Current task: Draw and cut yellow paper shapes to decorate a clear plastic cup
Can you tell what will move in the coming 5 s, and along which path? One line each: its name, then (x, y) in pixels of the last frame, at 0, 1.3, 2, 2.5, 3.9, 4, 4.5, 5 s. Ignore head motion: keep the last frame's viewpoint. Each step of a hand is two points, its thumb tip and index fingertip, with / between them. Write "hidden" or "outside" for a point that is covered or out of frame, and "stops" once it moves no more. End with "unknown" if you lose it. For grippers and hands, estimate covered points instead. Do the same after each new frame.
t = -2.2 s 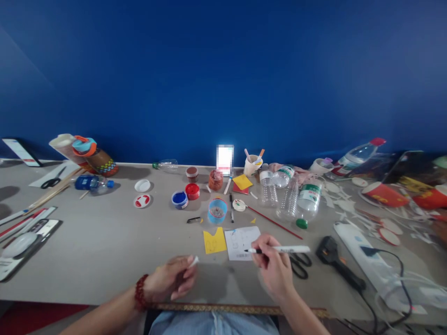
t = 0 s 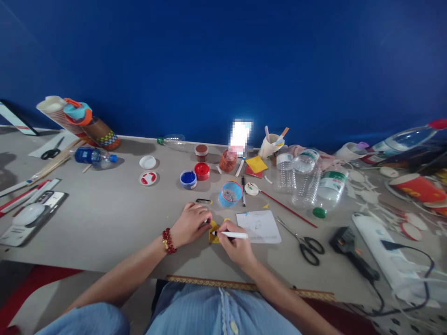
white marker pen: (233, 234) (233, 235) (237, 235) (241, 236) (239, 236) (239, 236) (237, 243) (233, 240)
right hand: (221, 233)/(220, 238) (222, 233)/(222, 239) (226, 232)/(225, 238) (230, 233)/(229, 240) (230, 233)/(229, 240) (231, 233)/(229, 240) (225, 239)/(224, 244) (221, 238)/(221, 242)

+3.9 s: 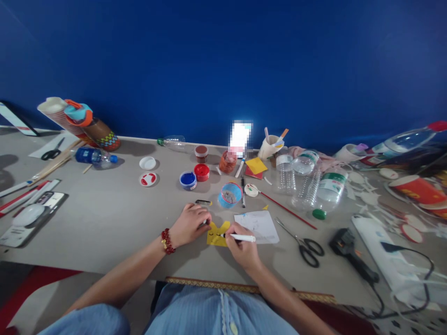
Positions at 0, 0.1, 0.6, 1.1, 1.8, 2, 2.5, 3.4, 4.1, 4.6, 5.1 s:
right hand: (230, 234)/(229, 242) (230, 234)/(229, 241) (224, 240)/(224, 246) (221, 239)/(221, 244) (221, 238)/(221, 243) (220, 239)/(221, 243) (220, 239)/(220, 244) (229, 236)/(229, 244) stops

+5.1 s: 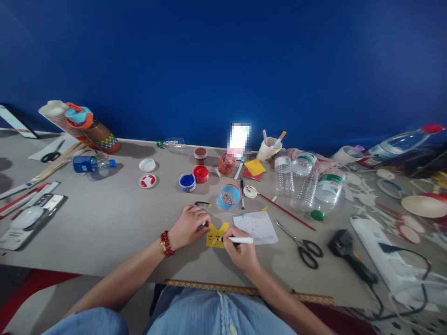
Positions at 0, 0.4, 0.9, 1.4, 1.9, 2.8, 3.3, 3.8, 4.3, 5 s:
white marker pen: (237, 240) (238, 240) (250, 241) (257, 245) (255, 246) (254, 246) (256, 245) (268, 249) (265, 252) (259, 270)
white marker cap: hidden hidden (205, 224) (203, 222) (202, 220) (203, 220) (203, 217) (208, 228) (214, 242) (215, 244)
left hand: (211, 229)/(208, 228) (211, 228)/(208, 227) (209, 225)/(207, 227) (209, 224)/(209, 224) (209, 222)/(210, 220) (210, 221)/(211, 222) (208, 220)/(210, 220) (212, 227)/(216, 221) (215, 244)/(220, 243) (218, 247)/(222, 246)
right hand: (227, 237)/(227, 245) (227, 237)/(227, 244) (236, 234)/(234, 234) (245, 237)/(242, 238) (243, 240)/(240, 242) (240, 241)/(237, 241) (244, 240)/(241, 242) (256, 242)/(250, 243) (254, 247)/(250, 251) (246, 264)/(240, 266)

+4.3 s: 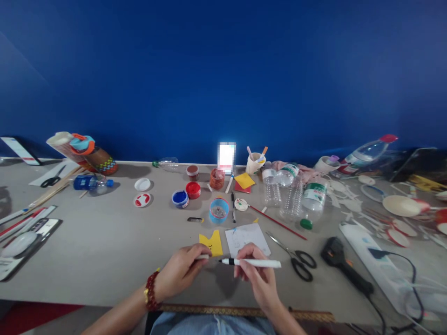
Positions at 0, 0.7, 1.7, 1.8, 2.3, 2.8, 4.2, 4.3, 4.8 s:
white marker pen: (251, 262) (249, 283) (238, 276) (239, 276) (243, 270) (247, 276) hidden hidden (249, 198)
white marker cap: (204, 257) (206, 259) hidden hidden (208, 263) (218, 270) hidden hidden hidden
left hand: (205, 259)/(211, 257) (209, 262)/(212, 261) (195, 251)/(195, 260) (194, 247)/(194, 256) (206, 254)/(211, 261) (217, 260)/(223, 262) (199, 235)/(205, 232) stops
right hand: (240, 258)/(238, 263) (236, 278)/(231, 281) (228, 272)/(225, 277) (228, 271)/(225, 276) (233, 266)/(229, 269) (234, 269)/(229, 279) (247, 192)/(246, 191) (246, 193)/(245, 192) (251, 203)/(251, 202)

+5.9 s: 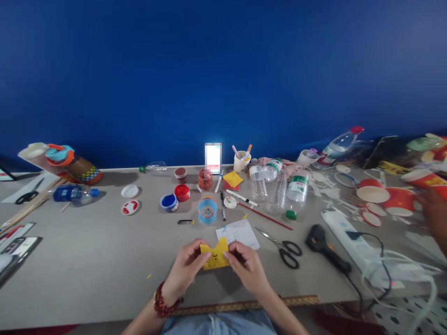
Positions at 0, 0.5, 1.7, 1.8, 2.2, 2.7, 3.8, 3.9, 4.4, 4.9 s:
yellow cat-shaped paper: (215, 256) (214, 257) (216, 230) (214, 228) (212, 226) (216, 230) stops
large black-handled scissors: (281, 248) (281, 248) (242, 264) (238, 265) (234, 265) (227, 261) stops
left hand: (211, 252)/(209, 257) (211, 253)/(209, 256) (207, 233)/(206, 233) (206, 231)/(205, 231) (205, 227)/(203, 227) (209, 230)/(208, 230) stops
right hand: (226, 252)/(231, 262) (271, 252)/(268, 250) (244, 287)/(237, 269) (241, 288)/(237, 272) (235, 285)/(234, 275) (229, 278)/(230, 273) (226, 269)/(230, 273) (227, 269)/(231, 272) (228, 269)/(234, 275) (228, 270)/(237, 276)

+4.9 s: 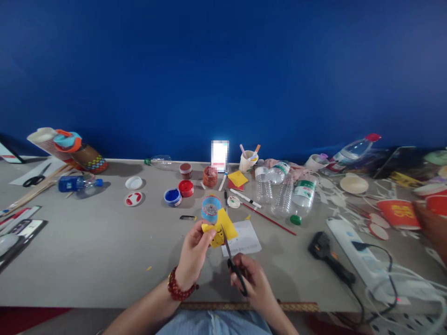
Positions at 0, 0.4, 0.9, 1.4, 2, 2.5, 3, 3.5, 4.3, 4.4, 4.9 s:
yellow cat-shaped paper: (220, 230) (219, 230) (215, 223) (214, 220) (215, 218) (215, 221) (218, 229) stops
large black-handled scissors: (231, 261) (230, 260) (228, 252) (228, 249) (229, 248) (229, 252) stops
left hand: (215, 229)/(215, 229) (215, 228)/(212, 231) (213, 222)/(210, 224) (213, 218)/(209, 220) (213, 218)/(213, 218) (211, 222)/(215, 216) (214, 230)/(217, 228) (216, 230)/(216, 229) stops
right hand: (230, 270)/(238, 276) (228, 270)/(236, 277) (226, 262)/(234, 266) (228, 259)/(235, 262) (228, 258)/(237, 261) (227, 263)/(235, 265) (230, 265)/(237, 267) (229, 265)/(236, 267) (229, 265)/(238, 267) stops

